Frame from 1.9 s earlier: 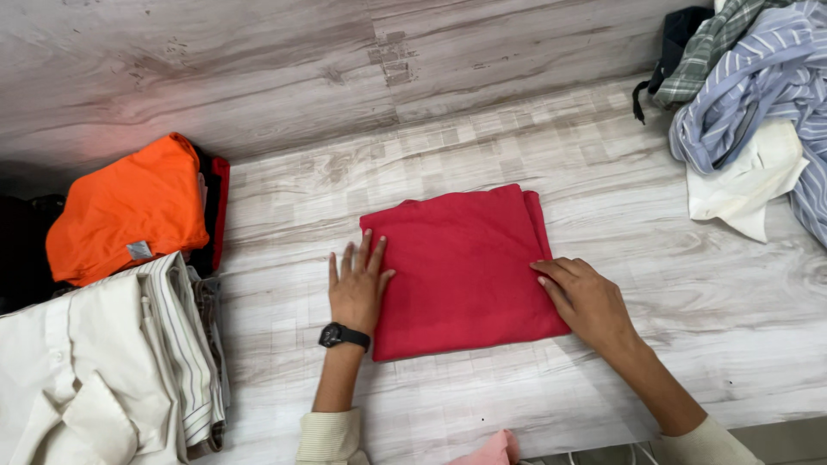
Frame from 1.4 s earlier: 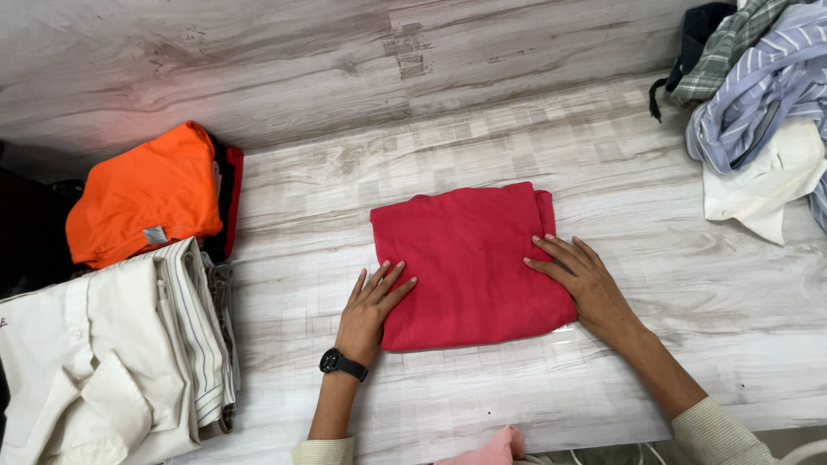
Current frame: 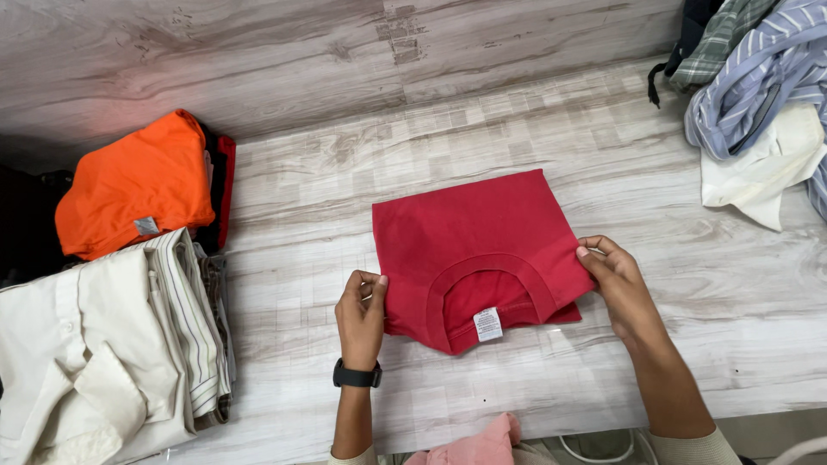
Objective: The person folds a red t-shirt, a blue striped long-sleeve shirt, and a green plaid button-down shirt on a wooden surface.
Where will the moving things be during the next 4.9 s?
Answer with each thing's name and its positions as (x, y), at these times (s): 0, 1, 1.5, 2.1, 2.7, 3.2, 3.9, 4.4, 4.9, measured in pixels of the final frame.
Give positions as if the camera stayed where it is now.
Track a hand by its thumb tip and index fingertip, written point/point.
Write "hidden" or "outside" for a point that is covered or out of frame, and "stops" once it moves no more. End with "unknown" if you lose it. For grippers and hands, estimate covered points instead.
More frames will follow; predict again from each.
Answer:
red t-shirt: (476, 256) (480, 258) (432, 275) (67, 169) (128, 187) (124, 187) (138, 184) stops
blue striped long-sleeve shirt: (762, 75) (762, 75) (762, 75) (762, 75) (762, 75) (762, 75) (762, 75) (762, 75) outside
left hand: (382, 280)/(385, 290) (404, 285)/(385, 274) (323, 287)/(332, 264) outside (100, 222)/(73, 210) (123, 193)/(100, 175) (598, 226)/(596, 187) (591, 222)/(592, 186) (587, 220)/(588, 185)
right hand: (577, 248)/(568, 247) (558, 260)/(571, 251) (505, 244)/(502, 245) (133, 150)/(145, 133) (184, 216)/(198, 178) (309, 281)/(290, 262) (636, 222)/(643, 195) (701, 188)/(721, 172) (760, 65)/outside

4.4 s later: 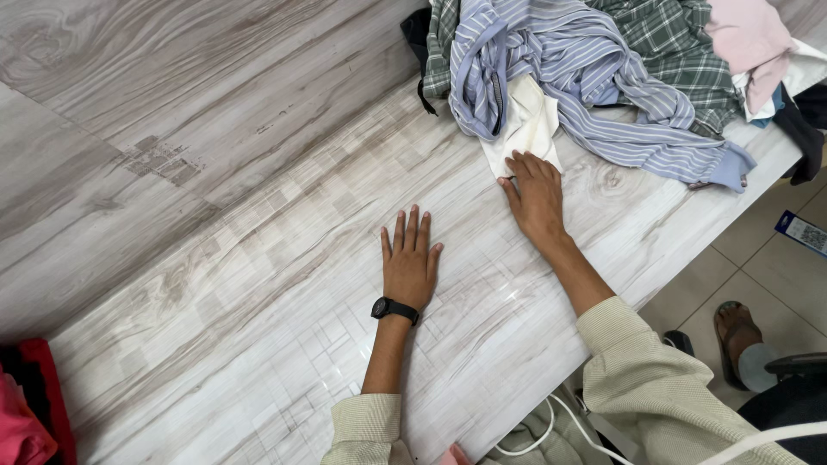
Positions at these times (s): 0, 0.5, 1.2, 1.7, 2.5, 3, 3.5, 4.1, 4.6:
blue striped long-sleeve shirt: (581, 75) (580, 79) (548, 203) (442, 309) (382, 338) (353, 325) (364, 315) (398, 307) (360, 335)
left hand: (439, 245)/(425, 214) (435, 245)/(421, 215) (418, 267)/(424, 253) (292, 379)/(265, 336) (287, 422)/(186, 400) (334, 453)/(279, 401) (275, 424)/(185, 410) (303, 394)/(288, 387) outside
right hand: (502, 179)/(508, 159) (480, 78)/(526, 31) (480, 233)/(492, 192) (405, 337)/(414, 298) (408, 258)/(412, 232) (307, 185)/(307, 171) (393, 258)/(390, 221) (351, 262)/(348, 241) (279, 260)/(279, 253)

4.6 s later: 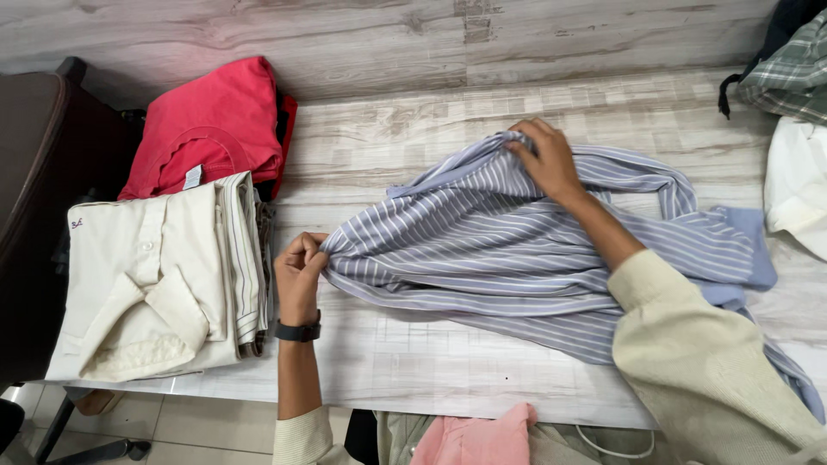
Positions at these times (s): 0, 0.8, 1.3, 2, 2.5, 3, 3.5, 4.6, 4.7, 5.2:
blue striped long-sleeve shirt: (530, 245) (562, 260) (542, 265) (550, 270) (637, 239) (646, 167) (498, 224) (520, 163) (525, 162) (537, 165)
left hand: (326, 257)/(315, 264) (483, 270)/(476, 251) (343, 243)/(354, 245) (414, 269)/(407, 237) (629, 137)/(670, 99) (493, 16)/outside (317, 182)/(332, 137) (407, 151)/(395, 124) (406, 150)/(395, 124) (396, 166)/(385, 140)
right hand: (503, 143)/(504, 138) (595, 219)/(588, 198) (549, 255)/(550, 236) (566, 266)/(583, 209) (651, 234)/(667, 210) (746, 227)/(767, 226) (495, 261)/(489, 228) (603, 139)/(613, 105) (605, 114)/(623, 89) (629, 133)/(647, 107)

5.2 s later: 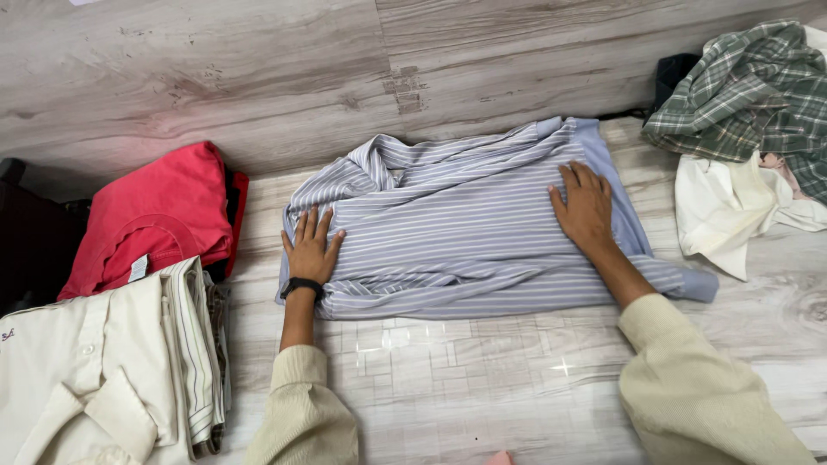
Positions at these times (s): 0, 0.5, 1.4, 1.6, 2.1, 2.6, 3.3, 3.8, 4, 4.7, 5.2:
blue striped long-sleeve shirt: (472, 226) (452, 259) (438, 224) (444, 233) (449, 243) (447, 243) (438, 260) (440, 255) (443, 247) (448, 248) (442, 257)
left hand: (343, 235)/(330, 210) (367, 275)/(341, 242) (380, 243)/(366, 218) (382, 265)/(366, 236) (450, 285)/(447, 254) (451, 283)/(446, 253) (432, 375)/(404, 306) (394, 346)/(404, 327) (394, 334)/(400, 320) (386, 273)/(388, 267) (399, 271)/(392, 270)
right hand: (551, 188)/(562, 165) (537, 255)/(558, 223) (516, 200)/(529, 174) (527, 216)/(533, 191) (514, 334)/(518, 319) (510, 401)/(515, 394) (538, 282)/(554, 239) (608, 330)/(609, 295) (625, 313)/(626, 295) (614, 262)/(622, 251) (590, 276)/(606, 245)

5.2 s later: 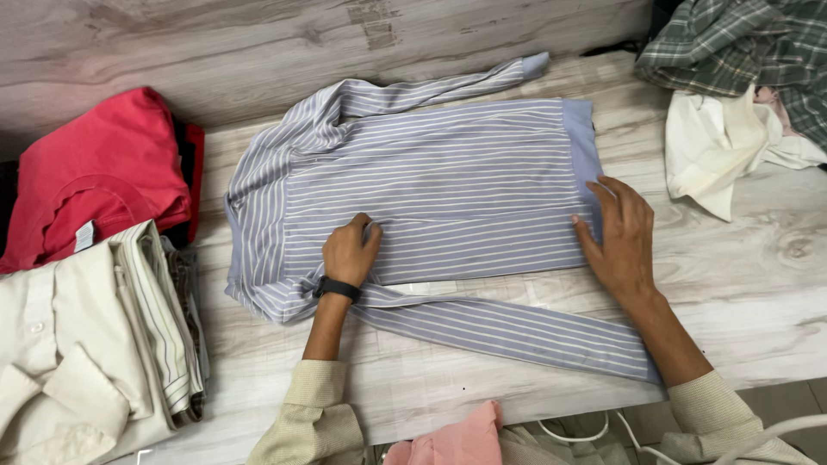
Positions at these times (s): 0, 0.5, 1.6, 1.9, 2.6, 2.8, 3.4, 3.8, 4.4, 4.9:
blue striped long-sleeve shirt: (420, 207) (424, 207) (423, 207) (422, 205) (415, 194) (423, 194) (424, 206) (410, 218) (379, 204) (362, 223)
left hand: (375, 224)/(369, 224) (298, 238)/(295, 230) (375, 247)/(369, 243) (374, 218)/(369, 216) (262, 275)/(254, 256) (276, 270)/(247, 254) (241, 274)/(229, 276) (280, 236)/(279, 236) (293, 233)/(275, 235) (306, 240)/(277, 237)
right hand: (576, 219)/(594, 184) (534, 267)/(545, 226) (602, 218)/(610, 206) (571, 236)/(584, 212) (443, 108)/(446, 75) (423, 209)/(426, 164) (447, 267)/(441, 216) (350, 229)/(339, 202) (225, 157)/(229, 152) (253, 1)/outside

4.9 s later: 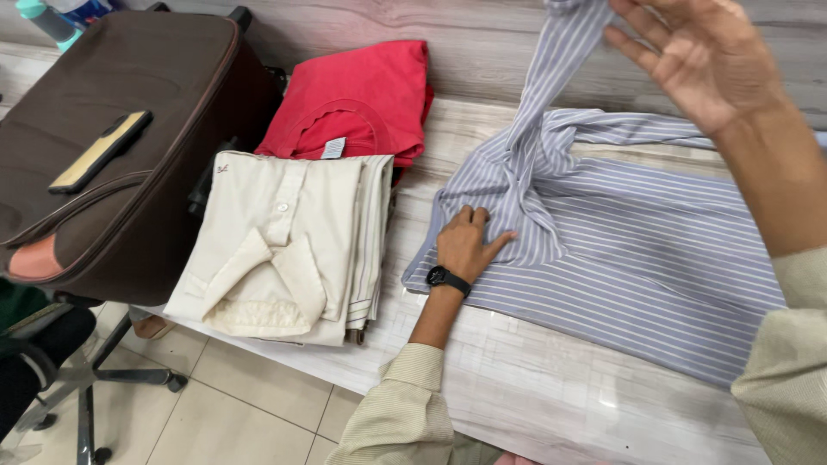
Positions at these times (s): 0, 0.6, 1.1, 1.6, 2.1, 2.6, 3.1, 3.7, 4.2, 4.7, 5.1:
blue striped long-sleeve shirt: (614, 245) (671, 266) (683, 273) (681, 278) (686, 273) (691, 274) (673, 277) (666, 308) (684, 281) (672, 309) (686, 313)
left hand: (515, 233)/(485, 219) (507, 239)/(501, 221) (505, 260)/(503, 247) (597, 299)/(607, 291) (617, 335)/(616, 327) (503, 275)/(492, 271) (609, 244)/(608, 202) (542, 198)/(541, 168) (528, 151)/(522, 144) (504, 219)/(504, 203) (558, 188)/(557, 167)
right hand: outside outside outside outside outside (739, 363)/(749, 306) (808, 291)/outside outside outside outside outside

